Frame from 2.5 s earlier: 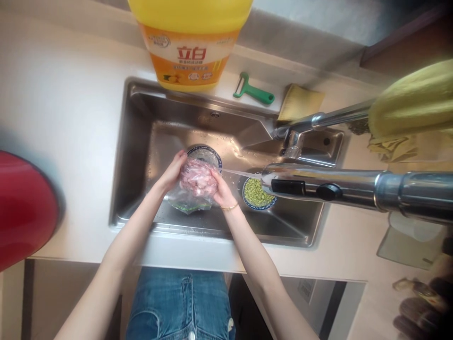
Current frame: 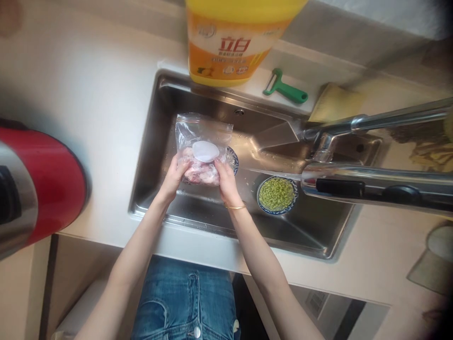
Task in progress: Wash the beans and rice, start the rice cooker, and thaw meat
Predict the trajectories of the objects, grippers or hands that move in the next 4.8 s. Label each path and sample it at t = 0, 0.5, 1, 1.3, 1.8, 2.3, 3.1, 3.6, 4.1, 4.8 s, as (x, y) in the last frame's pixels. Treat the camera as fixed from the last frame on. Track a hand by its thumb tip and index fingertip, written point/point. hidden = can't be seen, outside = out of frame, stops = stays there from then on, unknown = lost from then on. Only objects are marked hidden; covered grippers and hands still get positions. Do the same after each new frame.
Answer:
clear zip bag of raw meat: (202, 154) (200, 156) (202, 158) (199, 160) (195, 160) (192, 159) (199, 161) (203, 161) (198, 162) (212, 154)
left hand: (189, 158)/(187, 150) (196, 160)/(183, 148) (196, 161)/(183, 149) (193, 160)/(184, 152) (189, 160)/(183, 155) (180, 161)/(181, 155) (184, 163)/(182, 152) (186, 163)/(186, 155) (193, 168)/(190, 163) (208, 160)/(206, 158)
right hand: (213, 158)/(209, 155) (211, 164)/(212, 161) (213, 169)/(213, 171) (213, 167)/(210, 161) (213, 177)/(207, 163) (204, 189)/(205, 163) (208, 193)/(209, 166) (211, 195)/(213, 164) (212, 177)/(211, 166) (237, 153)/(231, 153)

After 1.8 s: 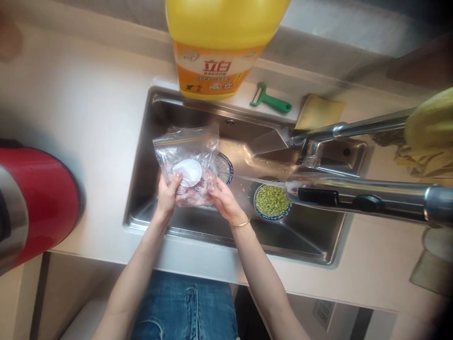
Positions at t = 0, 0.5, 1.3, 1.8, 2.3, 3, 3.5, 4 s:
clear zip bag of raw meat: (189, 170) (186, 170) (193, 171) (196, 171) (192, 172) (206, 164) (226, 158) (221, 159)
left hand: (182, 171)/(177, 165) (174, 172)/(175, 165) (178, 174)/(176, 163) (180, 174)/(180, 165) (187, 178)/(185, 173) (202, 169)/(201, 167) (228, 165)/(228, 166) (223, 169)/(223, 168)
right hand: (206, 187)/(201, 172) (198, 199)/(198, 172) (202, 203)/(204, 175) (205, 204)/(207, 173) (205, 186)/(205, 175) (230, 162)/(224, 161) (244, 162)/(251, 155) (235, 164)/(238, 161)

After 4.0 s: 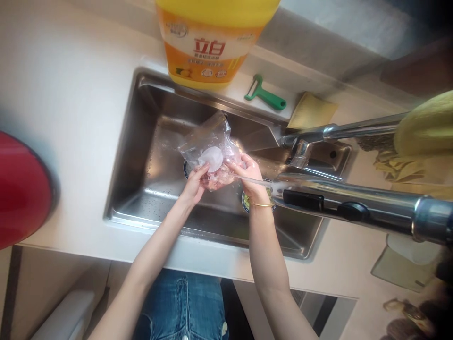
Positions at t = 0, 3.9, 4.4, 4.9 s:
clear zip bag of raw meat: (211, 154) (206, 157) (180, 173) (208, 242)
left hand: (212, 164)/(212, 164) (208, 168)/(200, 154) (194, 195)/(189, 174) unknown
right hand: (224, 160)/(228, 157) (216, 169)/(216, 164) (198, 192)/(206, 172) (247, 213)/(227, 209)

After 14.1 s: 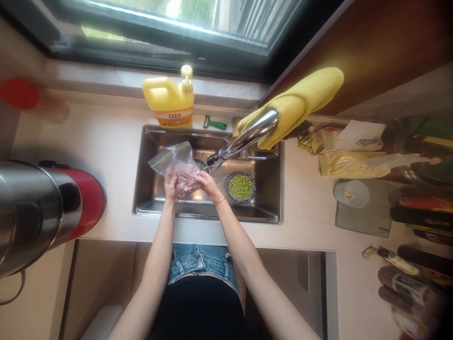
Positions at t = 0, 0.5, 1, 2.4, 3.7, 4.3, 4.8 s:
clear zip bag of raw meat: (177, 168) (183, 164) (188, 186) (448, 215) (337, 228) outside (315, 242)
right hand: (194, 177)/(194, 173) (216, 159)/(214, 161) (234, 173)/(232, 167) unknown

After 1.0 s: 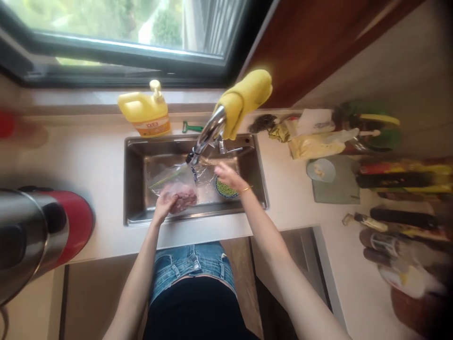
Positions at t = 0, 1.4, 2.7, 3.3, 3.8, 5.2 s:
clear zip bag of raw meat: (175, 189) (377, 170) (312, 202) (394, 198) (298, 220) (234, 200)
left hand: (178, 194)/(173, 185) (336, 188)/(325, 169) (287, 219)/(277, 207) (281, 221)/(277, 210) (276, 222)/(272, 213) unknown

